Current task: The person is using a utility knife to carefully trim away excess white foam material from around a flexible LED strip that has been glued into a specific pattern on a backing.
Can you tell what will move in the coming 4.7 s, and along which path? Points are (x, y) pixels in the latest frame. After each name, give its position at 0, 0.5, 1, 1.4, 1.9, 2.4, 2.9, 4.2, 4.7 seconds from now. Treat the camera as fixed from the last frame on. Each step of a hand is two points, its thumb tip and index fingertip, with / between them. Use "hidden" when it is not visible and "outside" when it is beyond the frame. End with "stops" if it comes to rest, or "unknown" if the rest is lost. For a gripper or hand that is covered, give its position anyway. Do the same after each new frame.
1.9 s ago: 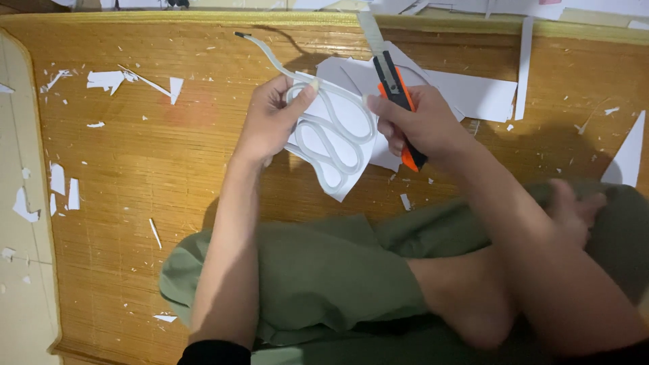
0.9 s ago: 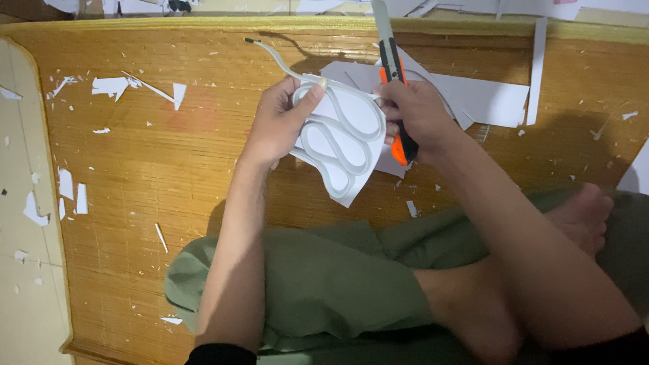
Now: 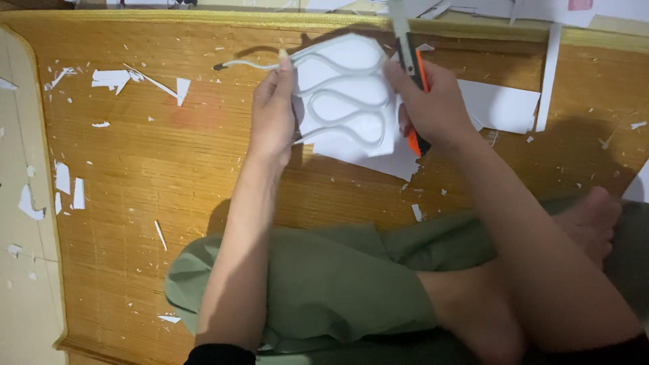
foam backing with looped LED strip: (341, 96) (346, 88) (344, 79) (333, 76) (328, 81) (329, 96) stops
orange and black utility knife: (413, 76) (419, 70) (428, 66) (427, 63) (409, 73) (394, 88) (389, 118) (383, 129) (389, 145)
wide white foam offcut strip: hidden hidden hidden (399, 66) (389, 73) (422, 45) (432, 48) stops
left hand: (283, 61)/(310, 75) (285, 65)/(316, 68) (279, 65)/(307, 67) (315, 97)/(326, 88) (327, 103)/(325, 109) (335, 143)/(304, 70) (368, 138)/(332, 69) (367, 138)/(343, 93) (364, 137)/(340, 92)
right hand: (390, 67)/(398, 93) (389, 76)/(395, 79) (395, 70)/(401, 76) (387, 77)/(397, 73) (380, 91)/(388, 91) (391, 96)/(399, 95) (382, 132)/(393, 136) (383, 154)/(388, 145) (391, 163)/(398, 161)

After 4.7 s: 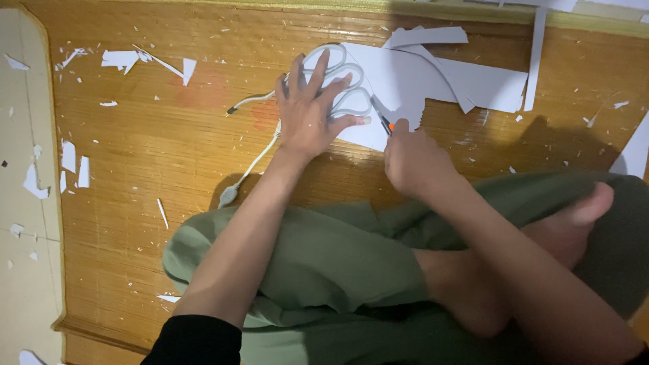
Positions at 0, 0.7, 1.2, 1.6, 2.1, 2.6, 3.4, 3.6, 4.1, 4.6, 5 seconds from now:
foam backing with looped LED strip: (336, 82) (336, 80) (340, 82) (352, 94) (348, 84) (346, 82) stops
orange and black utility knife: (390, 130) (396, 142) (423, 119) (409, 97) (405, 97) (396, 107) (395, 123) (398, 135) (405, 145) (436, 136) (458, 142)
curved white foam strip: (438, 65) (438, 65) (438, 65) (438, 65) (438, 65) (438, 65) (438, 65) (438, 65) (438, 65) (438, 65) (486, 65)
left hand: (367, 122)/(345, 79) (367, 121)/(345, 78) (366, 114)/(349, 83) (376, 138)/(353, 97) (372, 119)/(355, 72) (371, 118)/(353, 77) (371, 119)/(350, 79) (371, 119)/(351, 77) (370, 119)/(351, 77) (369, 113)/(353, 80) (372, 114)/(349, 82)
right hand: (392, 147)/(399, 146) (400, 159)/(403, 158) (405, 128)/(419, 145) (396, 104)/(401, 118) (399, 104)/(407, 113) (391, 127)/(399, 135) (398, 148)/(406, 150) (400, 153)/(410, 155) (410, 165)/(417, 163) (427, 144)/(442, 166) (439, 153)/(475, 181)

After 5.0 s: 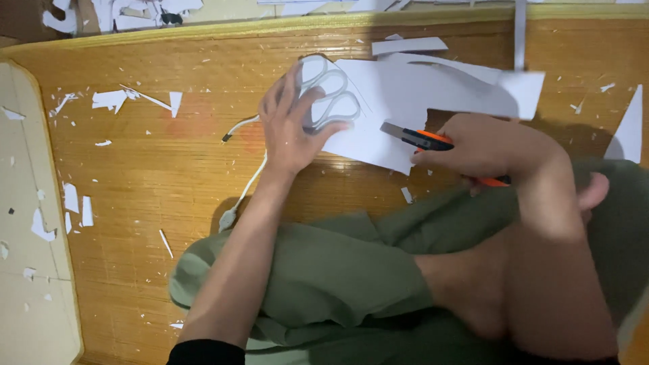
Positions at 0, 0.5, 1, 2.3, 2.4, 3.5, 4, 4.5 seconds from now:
foam backing with looped LED strip: (323, 91) (314, 85) (323, 62) (320, 66) (318, 65) (250, 34) (310, 73) (326, 96)
orange and black utility knife: (438, 144) (423, 122) (384, 55) (394, 40) (375, 59) (361, 67) (364, 74) (363, 58)
curved white foam strip: (454, 67) (416, 71) stops
left hand: (352, 125)/(325, 95) (342, 112)/(316, 92) (346, 94)/(322, 69) (354, 93)/(282, 20) (358, 86)/(277, 24) (229, 44)/(260, 34) (299, 91)/(297, 92) (305, 108)/(304, 115)
right hand: (421, 157)/(460, 182) (410, 134)/(435, 150) (370, 64)/(379, 80) (362, 51)/(378, 57) (352, 72)/(368, 82) (355, 84)/(362, 56) (355, 89)/(375, 61) (371, 84)/(385, 70)

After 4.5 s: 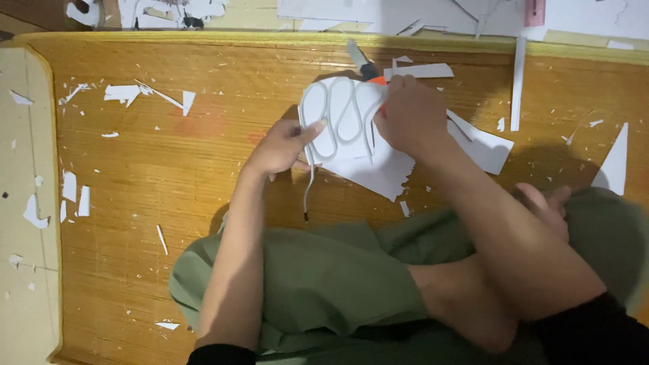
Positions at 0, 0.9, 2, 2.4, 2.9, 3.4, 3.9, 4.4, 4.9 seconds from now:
orange and black utility knife: (379, 84) (392, 135) (380, 187) (384, 165) (370, 162) (369, 161) (370, 158) (365, 157) (365, 161)
narrow white foam offcut: (394, 71) (409, 97) stops
left hand: (320, 127)/(316, 133) (333, 152)/(316, 162) (338, 119)/(301, 93) (342, 115)/(318, 69) (331, 122)/(344, 86) (333, 122)/(324, 100) (332, 148)/(339, 119) (340, 146)/(341, 118) (341, 143)/(340, 117)
right hand: (385, 109)/(399, 97) (383, 144)/(408, 154) (377, 197)/(391, 204) (379, 173)/(387, 186) (363, 171)/(368, 184) (365, 175)/(373, 180) stops

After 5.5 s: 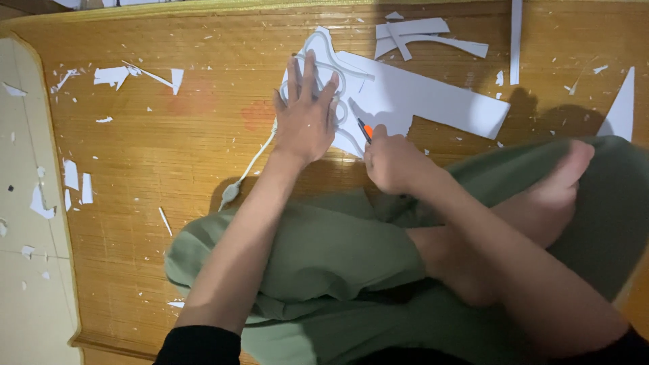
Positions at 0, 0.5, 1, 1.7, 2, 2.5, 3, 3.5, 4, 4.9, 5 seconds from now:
foam backing with looped LED strip: (322, 84) (324, 84) (324, 82) (340, 73) (341, 75) (344, 73) (342, 72) (346, 69) (343, 68) (323, 76) (322, 76)
orange and black utility knife: (368, 134) (374, 138) (413, 140) (398, 117) (384, 124) (360, 130) (355, 143) (368, 147) (379, 158) (394, 169) (405, 175)
left hand: (332, 104)/(333, 78) (332, 104)/(334, 78) (350, 110)/(338, 79) (327, 106)/(330, 67) (341, 84)/(307, 32) (351, 87)/(309, 32) (353, 72)/(305, 31) (348, 73)/(303, 31) (344, 72)/(299, 29) (319, 68)/(284, 24) (317, 67)/(281, 18)
right hand: (369, 158)/(380, 155) (375, 150)/(387, 152) (412, 149)/(423, 156) (411, 124)/(422, 120) (400, 121)/(425, 117) (406, 134)/(415, 132) (397, 139)/(404, 143) (401, 150)/(408, 150) (397, 158)/(412, 162) (396, 131)/(406, 116) (389, 125)/(393, 113)

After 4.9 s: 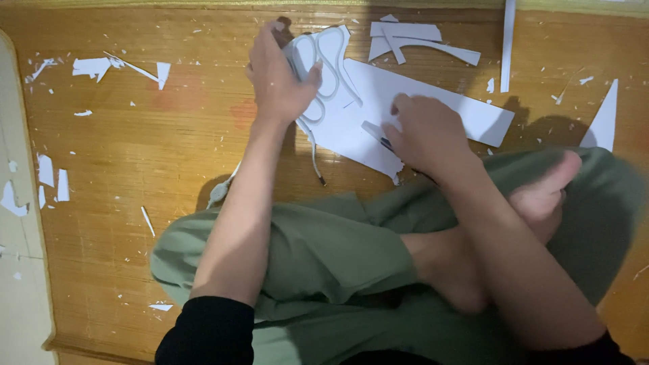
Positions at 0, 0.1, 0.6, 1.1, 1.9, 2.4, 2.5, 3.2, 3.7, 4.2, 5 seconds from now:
foam backing with looped LED strip: (319, 76) (319, 76) (311, 79) (339, 82) (340, 73) (332, 91) (331, 92) (308, 84) (301, 67) (315, 72) (331, 98)
orange and black utility knife: (398, 152) (409, 157) (409, 157) (409, 157) (409, 157) (409, 157) (409, 157) (409, 157) (409, 157) (396, 174) (377, 206)
small pointed white foam scrap: hidden hidden hidden hidden hidden (370, 122) (371, 122) (455, 45) (449, 60) stops
left hand: (315, 68)/(283, 23) (313, 67)/(280, 18) (293, 53)/(294, 49) (329, 55)/(340, 56) (321, 55)/(319, 55) (320, 72)/(321, 72) (319, 70)/(322, 69) (299, 67)/(296, 68) (262, 35)/(286, 54) (278, 49)/(295, 65) (300, 49)/(307, 56)
right hand: (390, 129)/(399, 116) (383, 123)/(387, 112) (349, 118)/(348, 112) (372, 103)/(378, 116) (373, 93)/(369, 97) (369, 116)/(383, 129) (370, 117)/(383, 130) (379, 83)/(391, 87) (399, 153)/(402, 140) (365, 141)/(371, 158) (396, 223)/(401, 218)

